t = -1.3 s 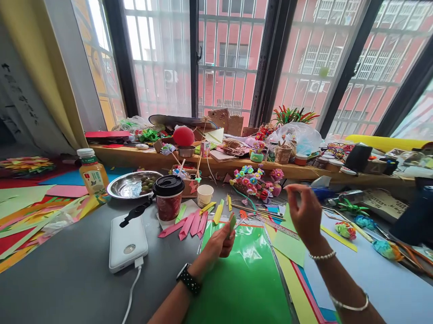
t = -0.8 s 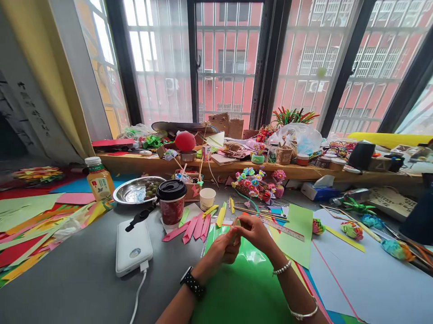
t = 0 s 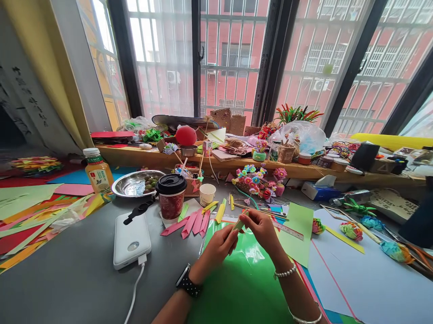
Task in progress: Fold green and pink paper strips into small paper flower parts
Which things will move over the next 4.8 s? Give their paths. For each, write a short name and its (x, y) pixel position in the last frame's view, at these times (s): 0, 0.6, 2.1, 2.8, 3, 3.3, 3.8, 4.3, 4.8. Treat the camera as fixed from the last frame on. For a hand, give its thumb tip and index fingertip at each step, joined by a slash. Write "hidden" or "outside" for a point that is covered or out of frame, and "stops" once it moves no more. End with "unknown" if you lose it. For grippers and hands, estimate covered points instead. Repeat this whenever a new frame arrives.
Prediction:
folded green and pink paper bundle: (239, 225) (229, 214) (231, 218) (235, 227) (243, 246) (253, 292) (246, 243) (230, 216) (227, 211)
left hand: (239, 230)/(242, 238) (230, 221)/(232, 230) (226, 219)/(232, 234) (231, 225)/(228, 247) (239, 242)/(230, 266) (250, 281)/(232, 302) (242, 241)/(238, 261) (228, 224)/(227, 230) (222, 221)/(225, 222)
right hand: (240, 215)/(246, 226) (247, 213)/(244, 229) (235, 228)/(237, 234) (239, 234)/(241, 241) (243, 253)/(246, 254) (252, 284)/(249, 282) (248, 232)/(245, 237) (234, 220)/(233, 224) (232, 224)/(232, 230)

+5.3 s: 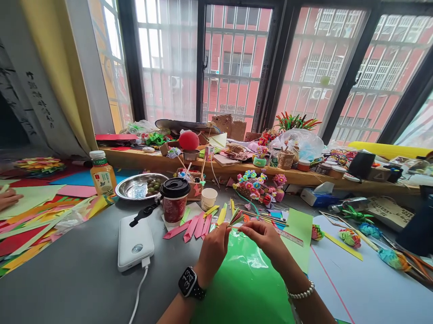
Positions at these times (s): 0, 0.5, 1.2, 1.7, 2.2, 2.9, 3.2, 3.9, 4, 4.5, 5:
folded green and pink paper bundle: (234, 220) (235, 223) (234, 224) (237, 229) (251, 269) (236, 234) (227, 217) (233, 220) stops
left hand: (229, 230)/(231, 227) (229, 230)/(233, 236) (229, 224)/(230, 242) (231, 228)/(228, 249) (247, 263)/(234, 281) (233, 236)/(230, 249) (225, 226)/(222, 230) (227, 229)/(228, 219) (227, 229)/(229, 219) (227, 229)/(230, 221) (228, 226)/(233, 227)
right hand: (240, 229)/(239, 233) (240, 230)/(238, 233) (236, 236)/(238, 243) (236, 242)/(239, 250) (246, 270)/(249, 275) (239, 230)/(239, 234) (233, 221)/(233, 227) (234, 227)/(232, 229) (234, 227)/(232, 229) (235, 226)/(233, 229) (232, 229)/(233, 236)

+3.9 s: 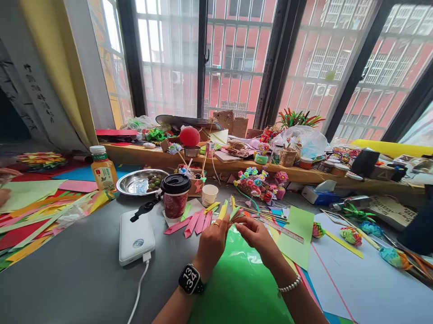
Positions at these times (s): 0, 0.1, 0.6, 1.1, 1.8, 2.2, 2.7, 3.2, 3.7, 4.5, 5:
folded green and pink paper bundle: (233, 216) (233, 216) (235, 217) (235, 217) (234, 222) (238, 230) (252, 245) (250, 237) (238, 231) (233, 215) (235, 216)
left hand: (228, 225)/(229, 215) (228, 225)/(229, 215) (227, 225)/(231, 217) (229, 222)/(234, 224) (230, 220)/(227, 230) (236, 227)/(232, 236) (247, 240)/(240, 248) (244, 240)/(245, 233) (239, 235)/(239, 234) (228, 223)/(228, 224) (231, 225)/(230, 226)
right hand: (235, 223)/(233, 226) (234, 224)/(233, 225) (236, 223)/(233, 226) (233, 225)/(233, 232) (234, 227)/(236, 236) (240, 240)/(243, 246) (251, 240)/(252, 247) (246, 226)/(245, 230) (246, 223)/(241, 229) (239, 225)/(238, 231) (242, 227)/(241, 232)

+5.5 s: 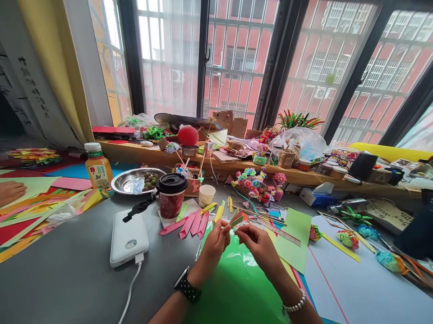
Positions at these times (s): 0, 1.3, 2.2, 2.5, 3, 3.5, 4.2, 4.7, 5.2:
folded green and pink paper bundle: (235, 220) (244, 244) (236, 234) (235, 228) (233, 222) (234, 224) (237, 227) (238, 226) (235, 225)
left hand: (229, 224)/(228, 233) (241, 239)/(235, 251) (233, 239)/(233, 240) (231, 233)/(229, 236) (229, 229)/(227, 233) (230, 229)/(226, 232) (231, 233)/(230, 234) (232, 232)/(236, 230) (229, 223)/(234, 231)
right hand: (237, 232)/(237, 237) (240, 254)/(243, 265) (241, 231)/(238, 234) (243, 222)/(240, 227) (242, 231)/(242, 235) (239, 237)/(238, 243) (241, 237)/(241, 244) (240, 239)/(241, 244) (231, 236)/(232, 245)

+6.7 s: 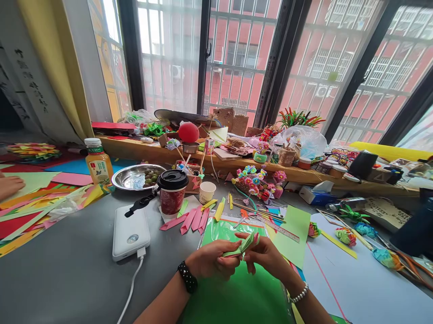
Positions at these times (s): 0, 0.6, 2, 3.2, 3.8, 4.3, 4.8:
folded green and pink paper bundle: (244, 247) (250, 232) (246, 242) (239, 244) (245, 229) (245, 234) (245, 240)
left hand: (241, 242)/(235, 260) (242, 232)/(246, 246) (241, 241)/(243, 260) (236, 245)/(231, 266) (242, 235)/(241, 245) (238, 239)/(237, 249) (236, 246)/(237, 256)
right hand: (243, 258)/(233, 239) (246, 240)/(240, 236) (246, 249)/(245, 250) (239, 248)/(235, 243) (242, 233)/(241, 233) (239, 245)/(241, 242) (242, 252)/(238, 238)

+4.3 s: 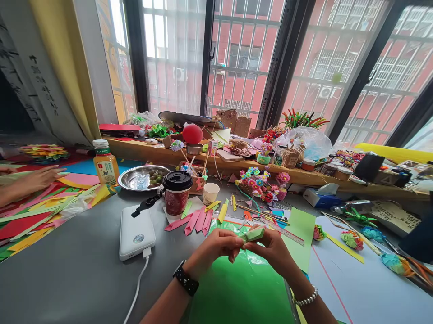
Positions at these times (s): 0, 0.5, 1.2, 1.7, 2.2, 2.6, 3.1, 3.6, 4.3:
folded green and pink paper bundle: (250, 236) (250, 242) (249, 243) (249, 245) (251, 239) (253, 229) (252, 233) stops
left hand: (243, 240)/(241, 250) (241, 248)/(242, 257) (237, 249)/(238, 258) (237, 251)/(237, 261) (242, 238)/(246, 254) (245, 240)/(247, 237) (244, 239)/(248, 248) (247, 239)/(244, 254) (246, 240)/(243, 253)
right hand: (244, 247)/(246, 244) (247, 254)/(242, 240) (246, 263)/(237, 245) (247, 264)/(240, 248) (246, 249)/(242, 240) (248, 233)/(247, 233) (248, 240)/(246, 238) stops

